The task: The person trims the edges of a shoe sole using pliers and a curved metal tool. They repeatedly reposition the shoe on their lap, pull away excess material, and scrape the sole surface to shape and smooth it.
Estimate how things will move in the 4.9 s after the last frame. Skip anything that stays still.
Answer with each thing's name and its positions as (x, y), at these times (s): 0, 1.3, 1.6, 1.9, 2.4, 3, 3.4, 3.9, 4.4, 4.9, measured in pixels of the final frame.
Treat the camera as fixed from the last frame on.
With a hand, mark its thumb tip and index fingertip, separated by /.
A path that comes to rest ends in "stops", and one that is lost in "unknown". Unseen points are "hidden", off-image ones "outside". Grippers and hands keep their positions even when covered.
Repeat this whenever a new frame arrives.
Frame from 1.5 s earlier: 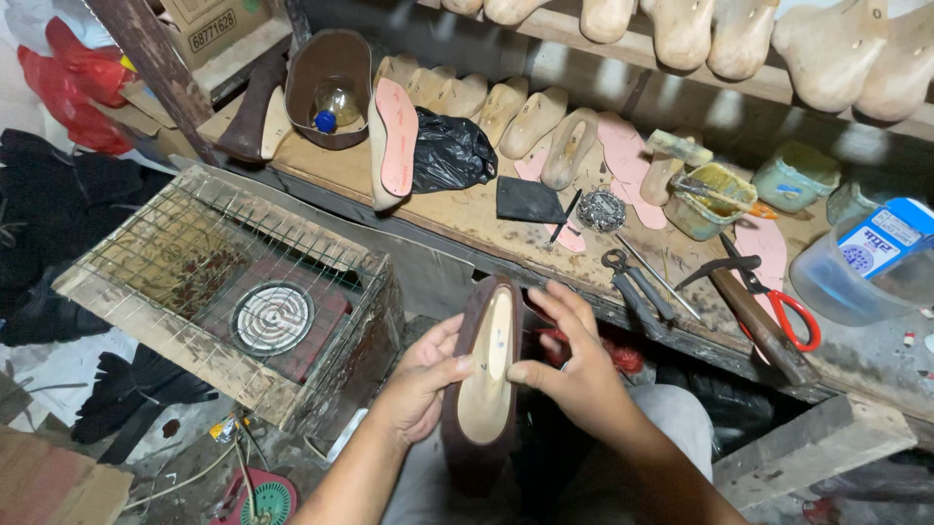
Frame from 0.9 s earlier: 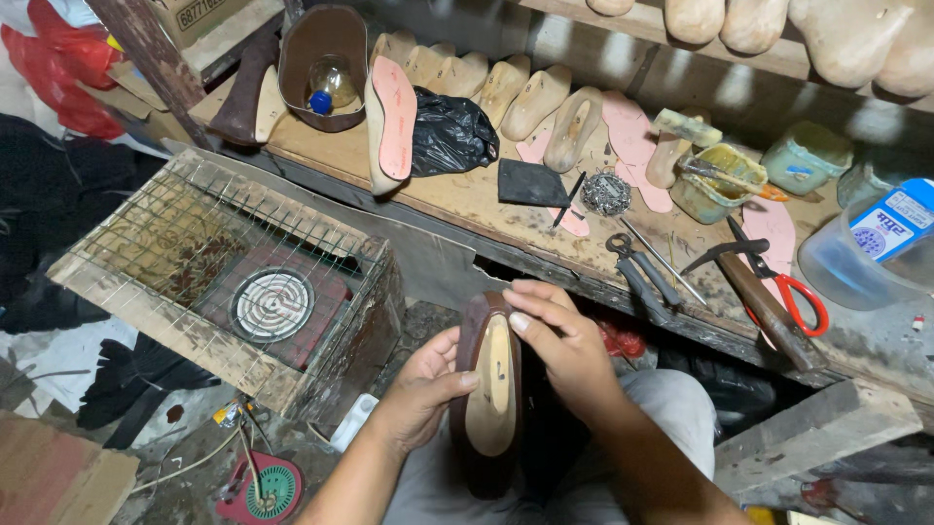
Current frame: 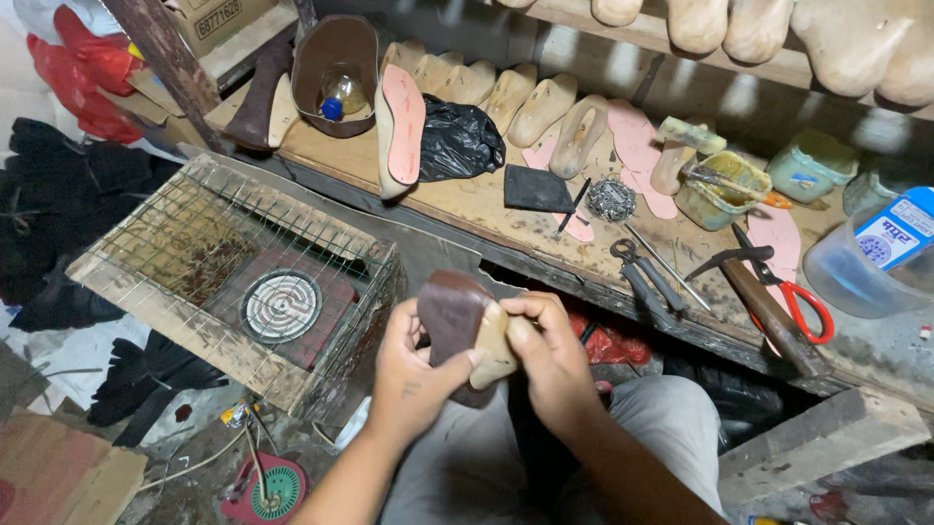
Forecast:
brown leather shoe on wooden last with pink insole: (464, 338) (463, 361) (461, 361) (456, 368) (471, 441) (476, 439) (479, 442) (473, 440) (530, 366) (515, 379)
metal pincer pliers with gray handles: (647, 279) (647, 279) (647, 279) (647, 279) (647, 279) (647, 279) (647, 279) (647, 279) (637, 276) (572, 375)
left hand: (475, 352)/(445, 304) (439, 307)/(404, 274) (446, 312)/(416, 274) (444, 326)/(416, 285) (472, 377)/(468, 323) (452, 345)/(451, 339) (456, 340)/(453, 348) (472, 375)/(462, 332) (490, 359)/(458, 333) (483, 393)/(487, 353)
right hand: (516, 330)/(507, 312) (498, 417)/(477, 353) (492, 371)/(495, 347) (495, 365)/(490, 352) (495, 370)/(487, 357) (481, 339)/(474, 334) (477, 341)/(476, 340) (491, 334)/(475, 332) (631, 300)/(649, 254) (565, 401)/(557, 385)

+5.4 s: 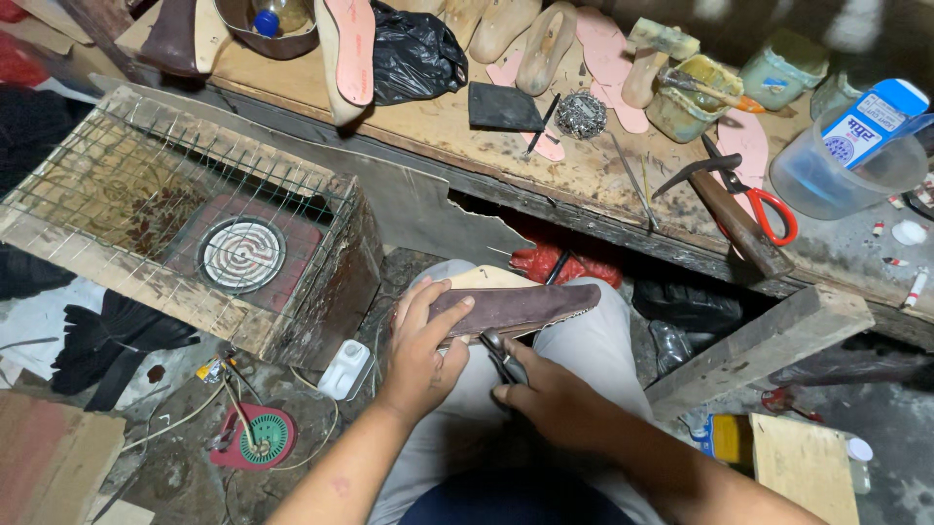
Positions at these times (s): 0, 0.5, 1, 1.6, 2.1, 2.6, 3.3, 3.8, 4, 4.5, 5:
metal pincer pliers with gray handles: (505, 365) (504, 345) (504, 350) (502, 347) (573, 330) (549, 341) (549, 349) (539, 349) (534, 347) (544, 355) (548, 340)
left hand: (456, 343)/(467, 304) (463, 325)/(466, 289) (461, 331)/(469, 290) (480, 311)/(476, 280) (470, 319)/(470, 273) (463, 329)/(493, 292) (466, 326)/(492, 285) (470, 335)/(496, 292) (496, 326)/(504, 278) (509, 325)/(515, 278) (524, 312)/(523, 276)
right hand: (499, 390)/(500, 335) (499, 362)/(502, 327) (519, 376)/(521, 363) (517, 372)/(511, 351) (562, 359)/(568, 361) (546, 353)/(519, 350) (558, 386)/(540, 337) (550, 377)/(553, 358) (539, 380)/(547, 367) (532, 375)/(518, 364) (557, 370)/(555, 331)

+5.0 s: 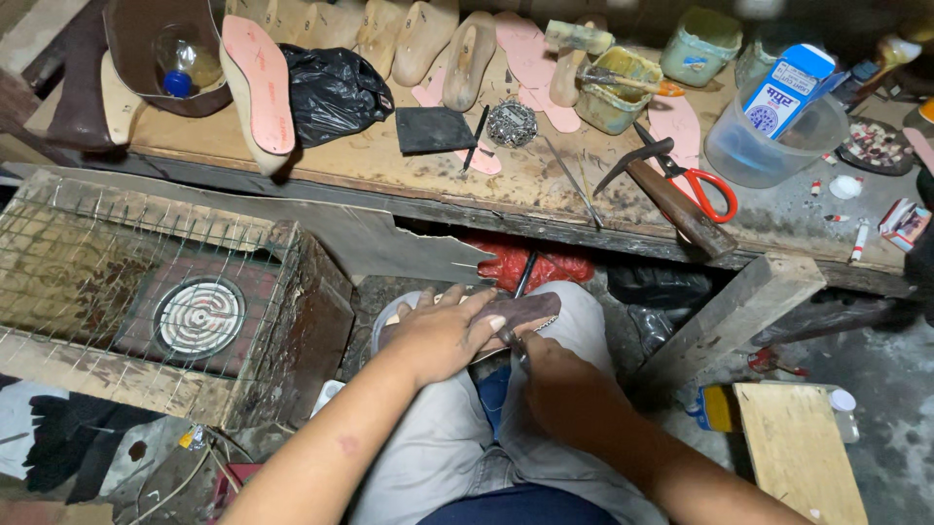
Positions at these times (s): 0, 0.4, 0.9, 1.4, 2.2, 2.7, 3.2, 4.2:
metal pincer pliers with gray handles: (521, 351) (519, 366) (540, 387) (535, 188) (552, 194) stops
cobbler hammer with curved head and wooden handle: (673, 198) (673, 198) (673, 198) (673, 198) (593, 268) (561, 308) (511, 326) (677, 200)
left hand: (493, 327)/(488, 290) (490, 341)/(489, 294) (504, 329)/(485, 310) (486, 367)/(477, 309) (476, 342)/(485, 329) (486, 343)/(490, 327) (434, 357)/(451, 321) (523, 306)/(505, 250)
right hand: (538, 378)/(529, 338) (524, 380)/(510, 373) (551, 411)/(530, 377) (539, 218)/(545, 169) (579, 295)/(590, 269) (550, 338)/(552, 319) (514, 351)/(538, 344) (668, 212)/(687, 185)

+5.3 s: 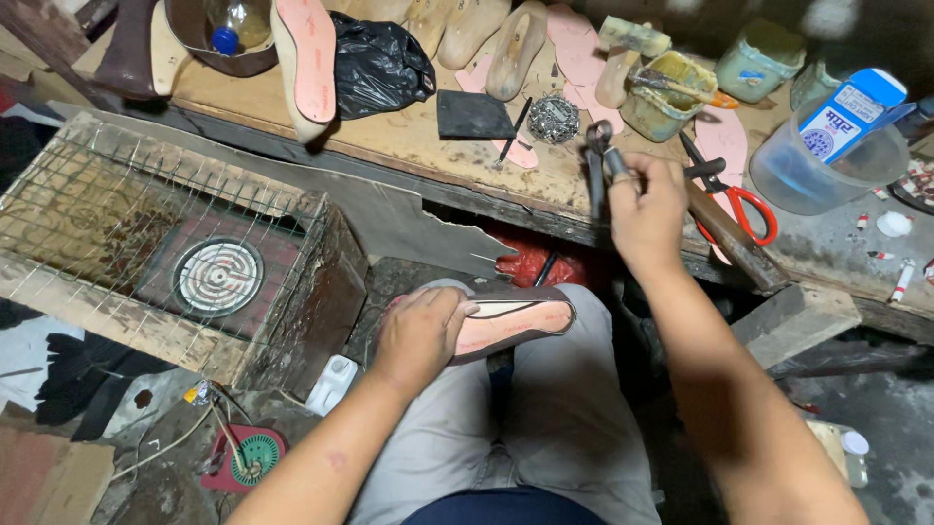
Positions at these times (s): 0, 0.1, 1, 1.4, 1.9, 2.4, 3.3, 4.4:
brown leather shoe on wooden last with pink insole: (485, 321) (484, 318) (471, 328) (469, 323) (470, 321) (470, 323) (470, 328) (460, 352)
metal pincer pliers with gray handles: (604, 162) (633, 145) (547, 350) (541, 333) (535, 340) (547, 350) (575, 343) (547, 349)
left hand: (475, 308)/(462, 300) (484, 320)/(470, 297) (507, 345)/(514, 313) (501, 320)/(503, 293) (506, 324)/(507, 292) (508, 318)/(497, 302) (436, 316)/(437, 273) (421, 323)/(423, 290)
right hand: (623, 174)/(629, 160) (662, 177)/(674, 154) (566, 367)/(567, 355) (546, 348)/(554, 340) (555, 359)/(552, 347) (562, 375)/(567, 355) (564, 366)/(536, 326) (538, 373)/(522, 337)

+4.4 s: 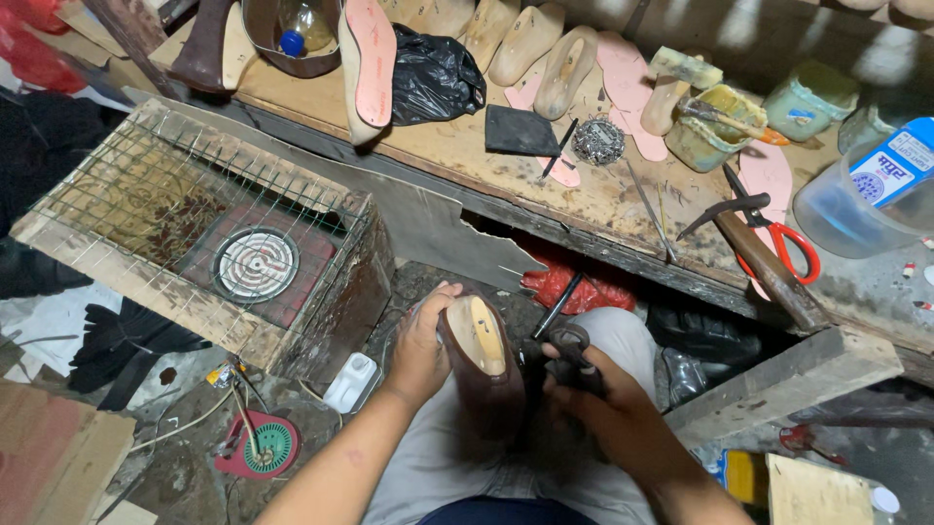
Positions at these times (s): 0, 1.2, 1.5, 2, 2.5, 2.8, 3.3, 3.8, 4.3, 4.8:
brown leather shoe on wooden last with pink insole: (482, 362) (496, 344) (498, 343) (475, 398) (487, 350) (467, 354) (474, 341) (467, 358) (460, 314) (460, 325)
metal pincer pliers with gray handles: (572, 367) (638, 408) stops
left hand: (446, 329)/(452, 296) (497, 370)/(492, 330) (509, 374)/(499, 340) (449, 371)/(467, 353) (463, 400)/(439, 305) (460, 319)/(449, 268) (466, 318)/(455, 266) (461, 352)/(451, 301) (446, 287)/(434, 235) (447, 300)/(423, 240)
right hand: (560, 391)/(546, 353) (525, 365)/(523, 330) (537, 345)/(526, 335) (501, 446)/(496, 366) (480, 389)/(513, 322) (492, 391)/(513, 326) (494, 395)/(512, 337) (479, 399)/(488, 336) (492, 389)/(520, 321) (497, 394)/(506, 342)

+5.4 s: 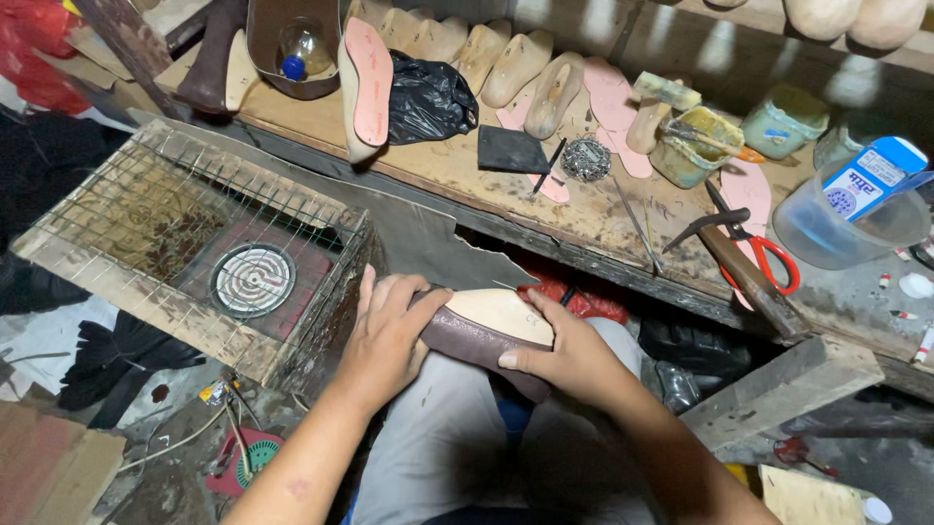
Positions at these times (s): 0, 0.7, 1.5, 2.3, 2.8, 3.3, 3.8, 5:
brown leather shoe on wooden last with pink insole: (485, 332) (484, 328) (472, 361) (495, 347) (498, 334) (498, 339) (499, 340) (497, 348)
metal pincer pliers with gray handles: hidden hidden hidden hidden (565, 393) (507, 388) (516, 386) (498, 379)
left hand: (420, 334)/(444, 294) (458, 343)/(481, 301) (461, 324)/(444, 283) (452, 337)/(450, 290) (479, 340)/(476, 310) (460, 363)/(471, 318) (484, 386)/(500, 346) (472, 375)/(479, 330)
right hand: (508, 362)/(529, 295) (498, 296)/(519, 306) (523, 355)/(507, 335) (549, 373)/(548, 341) (557, 415)/(555, 380) (496, 403)/(495, 406) (527, 414)/(522, 389) (526, 407)/(523, 391)

